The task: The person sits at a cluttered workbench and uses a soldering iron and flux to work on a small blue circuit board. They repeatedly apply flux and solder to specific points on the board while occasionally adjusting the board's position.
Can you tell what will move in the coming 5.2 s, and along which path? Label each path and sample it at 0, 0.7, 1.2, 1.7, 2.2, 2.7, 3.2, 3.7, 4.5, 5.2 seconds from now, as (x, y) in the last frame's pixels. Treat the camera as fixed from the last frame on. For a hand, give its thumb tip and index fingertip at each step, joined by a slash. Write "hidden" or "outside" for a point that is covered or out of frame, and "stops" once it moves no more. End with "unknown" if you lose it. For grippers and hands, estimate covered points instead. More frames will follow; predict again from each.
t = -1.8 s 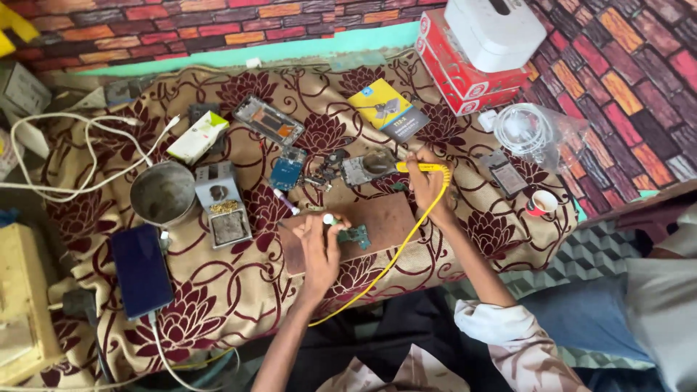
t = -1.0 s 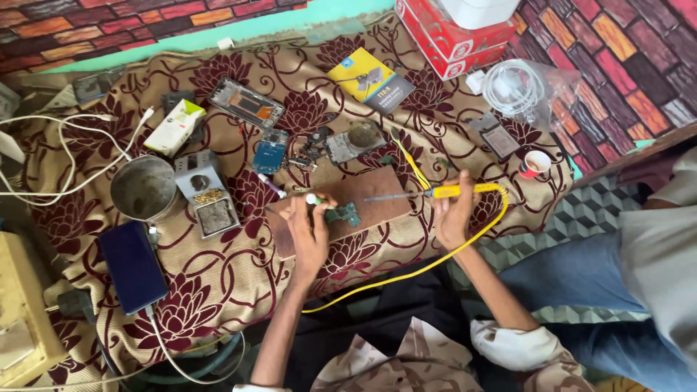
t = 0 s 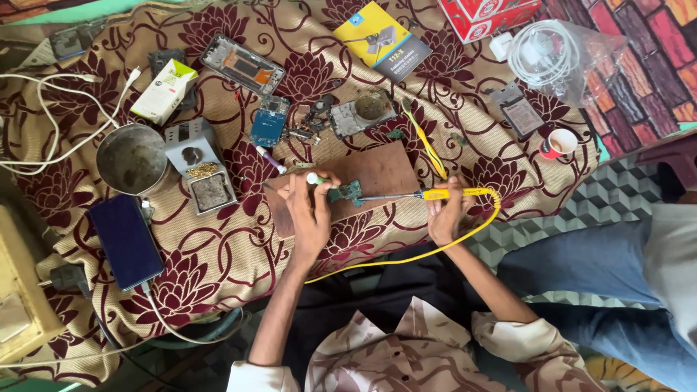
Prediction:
yellow soldering iron: (433, 195) (412, 202) (488, 168) (436, 118) (419, 105) (418, 102) (458, 133) (446, 185) (439, 193) (445, 196)
left hand: (321, 182)/(327, 178) (324, 178)/(332, 177) (326, 178)/(334, 176) (329, 180)/(336, 179) (332, 179)/(340, 178) (333, 177)/(343, 177) (328, 177)/(339, 173) (326, 179)/(334, 175) (326, 181)/(331, 180) (331, 181)/(338, 179)
right hand: (453, 180)/(445, 183) (416, 188)/(425, 204) (519, 172)/(497, 172) (450, 105)/(441, 119) (426, 90)/(422, 107) (423, 87)/(422, 108) (488, 119)/(467, 132) (476, 167)/(454, 177) (464, 175)/(447, 183) (464, 181)/(452, 193)

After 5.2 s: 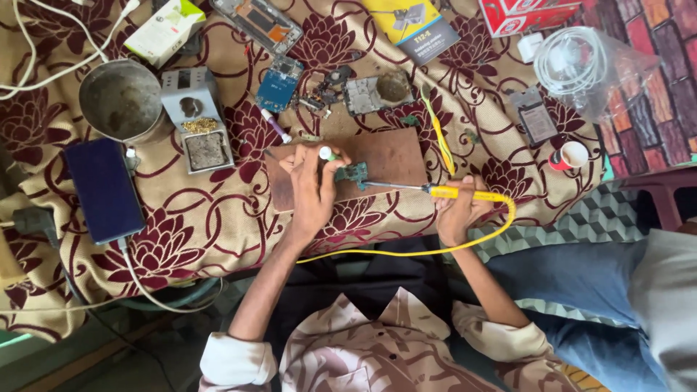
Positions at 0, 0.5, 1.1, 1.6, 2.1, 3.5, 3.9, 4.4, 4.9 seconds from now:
yellow soldering iron: (442, 192) (419, 199) (412, 195) (473, 149) (448, 102) (424, 79) (428, 80) (426, 58) (408, 75)
green screwdriver with white cap: (329, 155) (330, 153) (330, 152) (328, 153) (332, 154) (327, 145) (323, 144) (323, 139) (311, 140)
left hand: (332, 159)/(340, 158) (335, 156)/(342, 155) (336, 156)/(343, 154) (338, 157)/(341, 155) (338, 157)/(344, 155) (331, 147)/(342, 148) (329, 149)/(336, 147) (327, 146)/(334, 143) (311, 148)/(321, 142)
right hand: (463, 180)/(450, 190) (433, 186)/(437, 203) (402, 175)/(423, 200) (498, 143)/(485, 152) (458, 87)/(456, 106) (427, 57)/(425, 78) (428, 65)/(428, 70) (410, 57)/(406, 52) (399, 62)/(401, 77)

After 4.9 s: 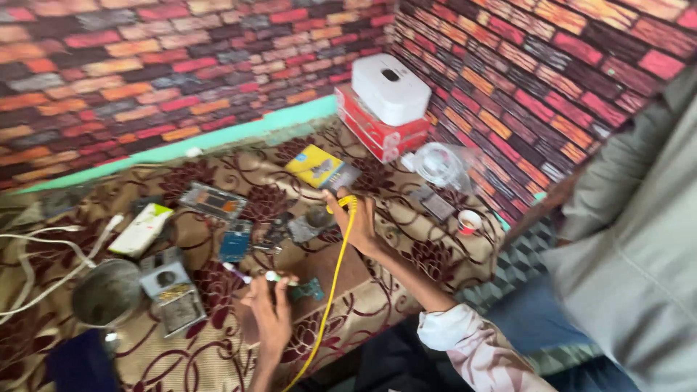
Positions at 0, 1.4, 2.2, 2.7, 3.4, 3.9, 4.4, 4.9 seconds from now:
yellow soldering iron: (339, 204) (393, 276) (395, 278) (395, 278) (392, 281) (371, 281) (354, 287) (351, 295)
right hand: (328, 197)/(334, 206) (411, 255)/(398, 270) (406, 260)/(396, 272) (408, 259)/(395, 273) (406, 261)/(394, 276) (375, 270)/(378, 275) (338, 275)/(362, 289) (327, 285)/(351, 299)

